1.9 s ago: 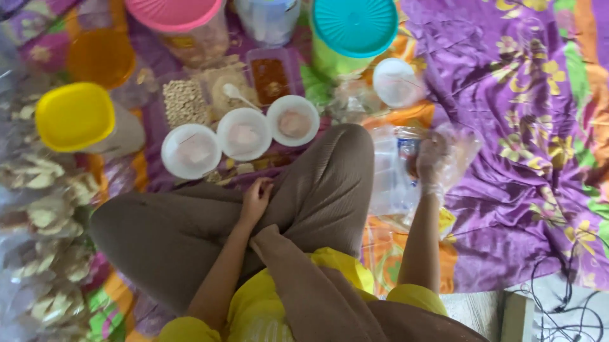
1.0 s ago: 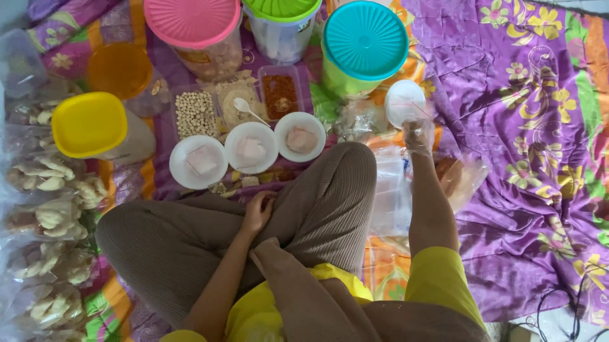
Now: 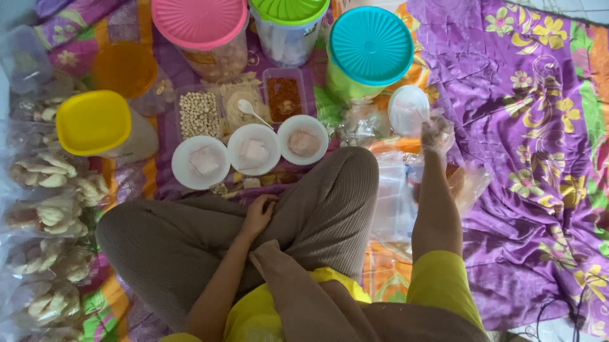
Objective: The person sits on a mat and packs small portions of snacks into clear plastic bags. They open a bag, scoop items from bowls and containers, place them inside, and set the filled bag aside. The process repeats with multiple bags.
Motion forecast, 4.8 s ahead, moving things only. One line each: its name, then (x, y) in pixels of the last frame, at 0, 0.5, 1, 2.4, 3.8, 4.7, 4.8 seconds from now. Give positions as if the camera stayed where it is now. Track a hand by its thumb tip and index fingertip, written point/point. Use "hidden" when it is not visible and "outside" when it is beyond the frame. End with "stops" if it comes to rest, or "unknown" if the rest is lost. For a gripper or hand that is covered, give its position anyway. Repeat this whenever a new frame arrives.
small clear zip bag: hidden hidden hidden (420, 109) (417, 117) (427, 87) (407, 93)
right hand: (421, 119)/(428, 118) (415, 125)/(420, 126) (431, 119)/(429, 116) (446, 98)/(441, 98) (403, 136)/(402, 119) (448, 93)/(451, 90) (430, 106)/(433, 98)

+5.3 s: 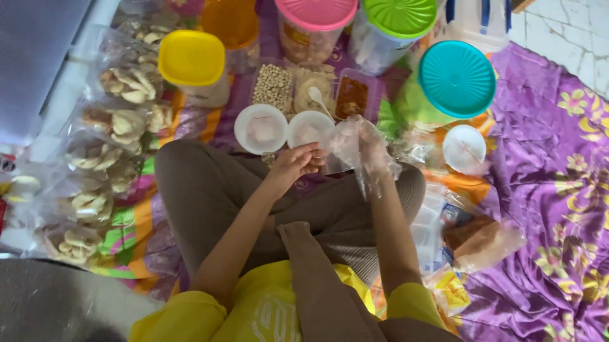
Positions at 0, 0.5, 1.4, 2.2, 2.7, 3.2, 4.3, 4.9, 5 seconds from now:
small clear zip bag: (335, 152) (315, 162) (297, 161) (297, 160) (303, 155) (323, 129) (304, 125) (295, 108) (290, 109)
left hand: (310, 153)/(318, 145) (301, 164)/(301, 158) (288, 169)/(285, 165) (289, 168)/(287, 166) (305, 168)/(302, 161) (330, 145)/(329, 107) (331, 125)/(327, 107) (323, 107)/(313, 83) (317, 108)/(300, 80)
right hand: (358, 121)/(351, 133) (325, 145)/(329, 144) (291, 164)/(292, 151) (290, 170)/(285, 160) (315, 141)/(315, 144) (328, 129)/(333, 122) (321, 121)/(323, 106) (303, 106)/(307, 86) (296, 93)/(300, 71)

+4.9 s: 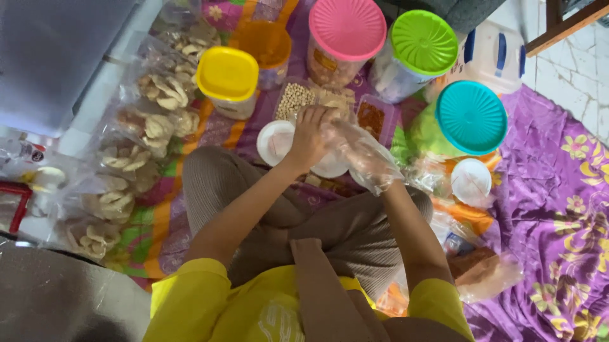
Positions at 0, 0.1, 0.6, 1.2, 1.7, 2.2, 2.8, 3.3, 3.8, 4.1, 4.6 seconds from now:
small clear zip bag: (319, 131) (313, 130) (280, 104) (264, 116) (259, 118) (248, 107) (240, 95) (243, 100) (248, 112) (260, 116) (315, 111)
round pink lid: (347, 28) (347, 28) (347, 28) (345, 26) outside (420, 39) (420, 47) stops
handful of golden snack pieces: hidden hidden hidden hidden hidden hidden hidden hidden hidden (348, 49) (324, 91)
left hand: (345, 131)/(338, 109) (338, 132)/(326, 105) (292, 109)/(279, 84) (276, 117)/(263, 99) (275, 120)/(245, 88) (268, 111)/(242, 81) (260, 103)/(237, 71) (259, 106)/(239, 75) (264, 118)/(245, 89) (276, 120)/(257, 89) (329, 121)/(311, 82)
right hand: (328, 131)/(333, 112) (323, 118)/(328, 99) (327, 59)/(337, 30) (338, 61)/(342, 63) (366, 17)/outside (383, 50)/(399, 38) (337, 86)/(337, 75) (327, 82)/(335, 74) (324, 67)/(326, 69) (333, 54)/(331, 56) (335, 90)/(328, 84)

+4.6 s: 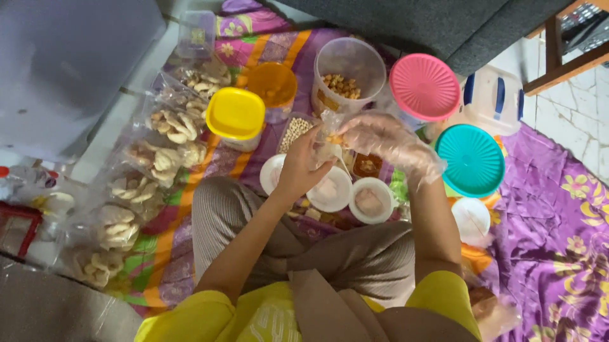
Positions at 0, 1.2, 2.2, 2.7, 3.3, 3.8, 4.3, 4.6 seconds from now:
small clear zip bag: (324, 152) (332, 161) (272, 180) (271, 176) (270, 175) (285, 166) (322, 164) (325, 164)
handful of golden snack pieces: (335, 139) (338, 162) hidden hidden hidden hidden hidden hidden
handful of golden snack pieces: hidden hidden hidden hidden hidden (349, 73) (340, 148) (329, 159)
left hand: (338, 161)/(322, 125) (350, 168)/(334, 134) (279, 184)/(271, 170) (279, 179)/(271, 162) (277, 176)/(270, 160) (297, 168)/(286, 148) (336, 171)/(325, 152) (338, 179)/(327, 154)
right hand: (345, 140)/(339, 131) (349, 139)/(343, 126) (326, 86)/(328, 90) (318, 90)/(325, 88) (333, 97)/(332, 98) (345, 63)/(343, 64) (329, 159)/(321, 145) (333, 157)/(321, 142)

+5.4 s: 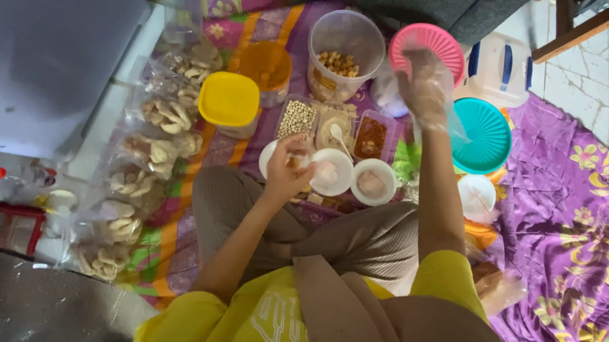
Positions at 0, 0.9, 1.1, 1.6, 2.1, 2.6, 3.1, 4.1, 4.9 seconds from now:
small clear zip bag: (299, 160) (232, 189) (231, 190) (238, 188) (248, 176) (266, 162) (305, 173) (322, 172) (328, 178)
round pink lid: (426, 57) (345, 42) (347, 44) stops
handful of golden snack pieces: (298, 162) (231, 195) (230, 195) (237, 191) hidden hidden hidden (308, 180) (313, 190)
left hand: (316, 165)/(305, 138) (248, 190)/(231, 173) (247, 192)/(232, 175) (253, 187)/(242, 170) (264, 176)/(253, 158) (284, 167)/(266, 142) (324, 178)/(295, 150) (325, 195)/(317, 175) (324, 192)/(325, 186)
right hand: (401, 70)/(403, 55) (342, 72)/(342, 74) (346, 73)/(345, 79) (339, 46)/(346, 39) (331, 66)/(340, 62) (333, 77)/(342, 56) (288, 205)/(305, 180) (308, 190)/(325, 179) (330, 190)/(335, 180)

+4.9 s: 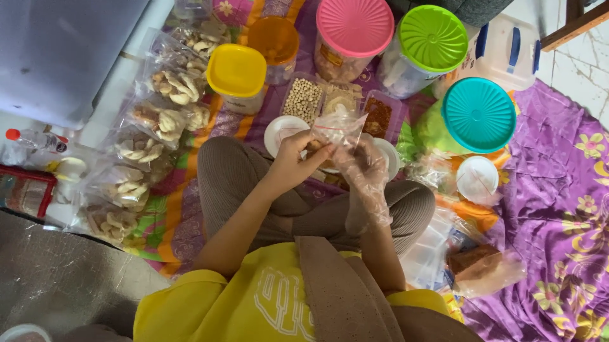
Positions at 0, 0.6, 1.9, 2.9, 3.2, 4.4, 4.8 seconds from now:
small clear zip bag: (335, 135) (337, 152) (333, 158) (334, 157) (333, 158) stops
handful of golden snack pieces: (320, 146) (326, 167) (326, 173) (328, 170) (326, 171) (333, 167) (333, 168)
left hand: (331, 151)/(332, 146) (333, 162)/(334, 158) (327, 159)/(334, 158) (329, 138)/(337, 138) (331, 139)/(341, 139) (338, 146)/(342, 149) (334, 151)/(341, 154)
right hand: (337, 144)/(343, 136) (348, 141)/(352, 143) (331, 141)/(339, 130) (351, 137)/(353, 140) (351, 138)/(358, 138) (343, 145)/(352, 146) (340, 147)/(348, 145)

